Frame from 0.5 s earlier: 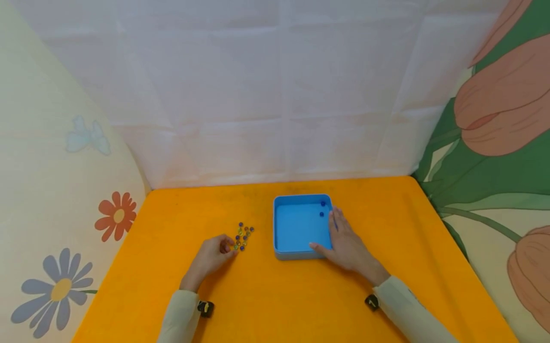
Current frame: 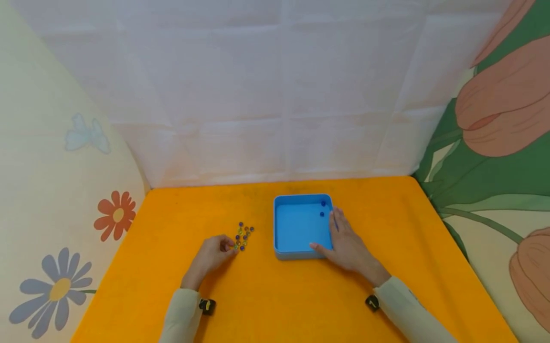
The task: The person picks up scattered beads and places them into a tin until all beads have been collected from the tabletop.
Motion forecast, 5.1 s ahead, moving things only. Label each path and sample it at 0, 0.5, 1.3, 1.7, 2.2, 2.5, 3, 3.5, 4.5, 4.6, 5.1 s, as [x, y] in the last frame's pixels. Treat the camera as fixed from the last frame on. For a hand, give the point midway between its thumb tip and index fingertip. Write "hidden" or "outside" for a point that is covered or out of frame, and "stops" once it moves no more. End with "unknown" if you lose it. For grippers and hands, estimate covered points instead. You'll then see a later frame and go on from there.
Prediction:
clear greenish glass bead: [235, 248] [235, 247] [235, 247] [235, 247] [236, 247] [236, 244] [238, 241] [244, 236] [265, 224] [266, 224] [275, 219]
left hand: [226, 250] [227, 250] [227, 251] [226, 251] [228, 250] [228, 248] [231, 243] [236, 238] [256, 225] [258, 224] [266, 220]

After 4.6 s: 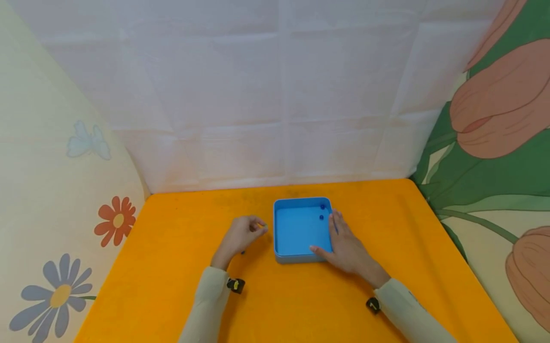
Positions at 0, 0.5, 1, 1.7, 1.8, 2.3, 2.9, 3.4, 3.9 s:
clear greenish glass bead: [266, 228] [274, 223] [280, 219] [293, 214] [295, 213] [299, 211] [302, 206] [304, 203] [306, 203]
left hand: [258, 228] [266, 224] [271, 220] [285, 214] [287, 213] [292, 212] [294, 207] [296, 204] [298, 203]

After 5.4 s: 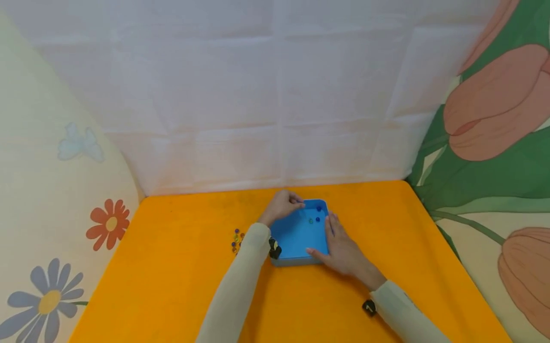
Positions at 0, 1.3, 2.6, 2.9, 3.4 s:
left hand: [295, 204] [282, 209] [245, 231] [234, 239] [224, 248]

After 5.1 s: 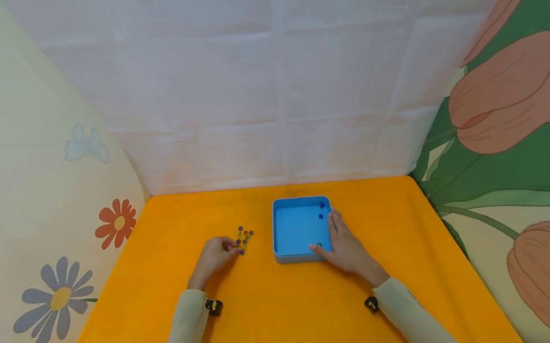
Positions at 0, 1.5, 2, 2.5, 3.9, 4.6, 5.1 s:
clear greenish glass bead: [238, 247] [238, 248] [238, 247] [237, 247] [249, 235] [263, 226] [270, 220]
left hand: [229, 249] [228, 250] [227, 251] [228, 249] [241, 237] [256, 228] [263, 222]

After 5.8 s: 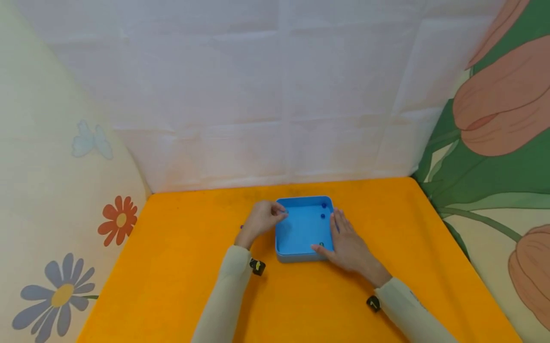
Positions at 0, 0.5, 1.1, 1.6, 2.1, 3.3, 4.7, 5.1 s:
clear greenish glass bead: [286, 212] [293, 209] [298, 206] [301, 204] [302, 201] [316, 193] [332, 200] [332, 200]
left hand: [278, 214] [284, 210] [289, 206] [290, 205] [293, 203] [302, 199] [301, 199] [296, 201]

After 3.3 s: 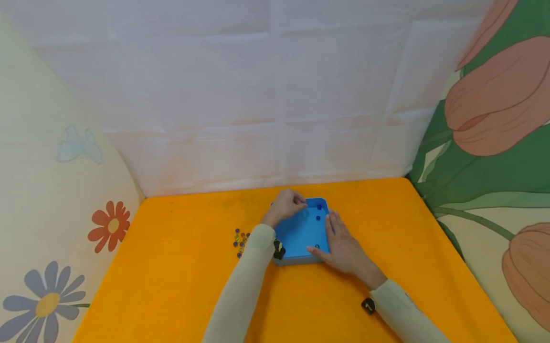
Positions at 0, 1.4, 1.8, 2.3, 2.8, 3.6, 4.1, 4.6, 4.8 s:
clear greenish glass bead: [305, 204] [320, 212] stops
left hand: [297, 204] [295, 204] [290, 207] [276, 211] [261, 217] [230, 250] [229, 260] stops

